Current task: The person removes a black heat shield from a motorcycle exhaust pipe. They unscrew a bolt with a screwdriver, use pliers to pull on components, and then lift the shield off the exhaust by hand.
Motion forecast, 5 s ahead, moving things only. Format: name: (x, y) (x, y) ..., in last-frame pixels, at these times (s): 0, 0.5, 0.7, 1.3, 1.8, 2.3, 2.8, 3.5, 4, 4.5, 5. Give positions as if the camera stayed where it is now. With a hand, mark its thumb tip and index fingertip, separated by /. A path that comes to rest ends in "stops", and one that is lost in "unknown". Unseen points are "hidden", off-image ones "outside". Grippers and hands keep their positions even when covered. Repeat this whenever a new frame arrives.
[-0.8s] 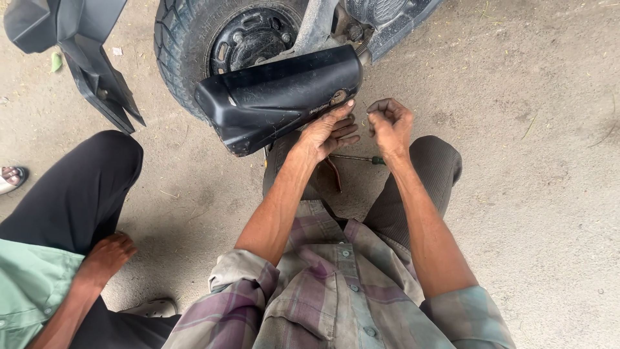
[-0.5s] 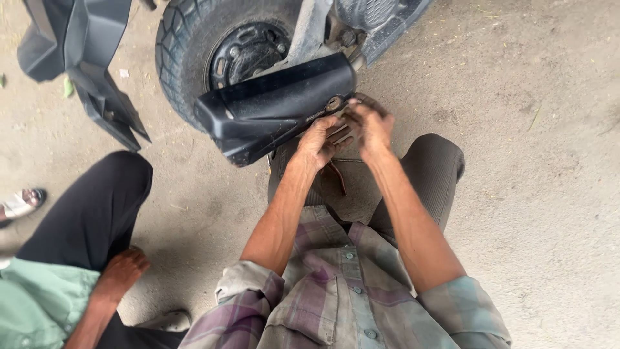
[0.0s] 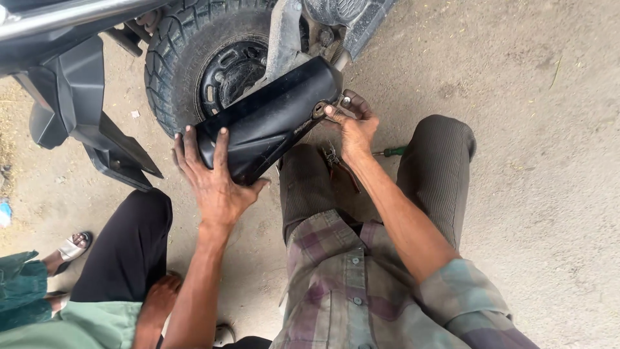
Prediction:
black exhaust heat shield: (263, 118) (270, 115) (268, 113) (271, 113) (268, 113) (268, 113) (265, 112) (268, 114) (273, 118) (294, 194) (385, 188)
small silver bolt: (347, 100) (351, 98) (348, 95) (331, 112) (327, 105) (324, 103) (324, 98) hidden hidden hidden hidden
left hand: (266, 181)/(221, 126) (267, 170)/(224, 134) (268, 172)/(224, 133) (272, 174)/(227, 137) (269, 177)/(229, 136) (267, 176)/(233, 140) (268, 169)/(230, 140) (276, 174)/(238, 107) (272, 180)/(242, 108) (267, 226)/(246, 208) (273, 243)/(254, 186)
right hand: (329, 106)/(343, 92) (331, 106)/(349, 89) (329, 101)/(344, 86) (332, 117)/(334, 109) (328, 111)/(330, 104) (326, 107)/(328, 104) (326, 104)/(328, 97) (360, 132)/(363, 124) (350, 64)/(354, 66) (374, 130)/(355, 132) (508, 146)/(467, 148)

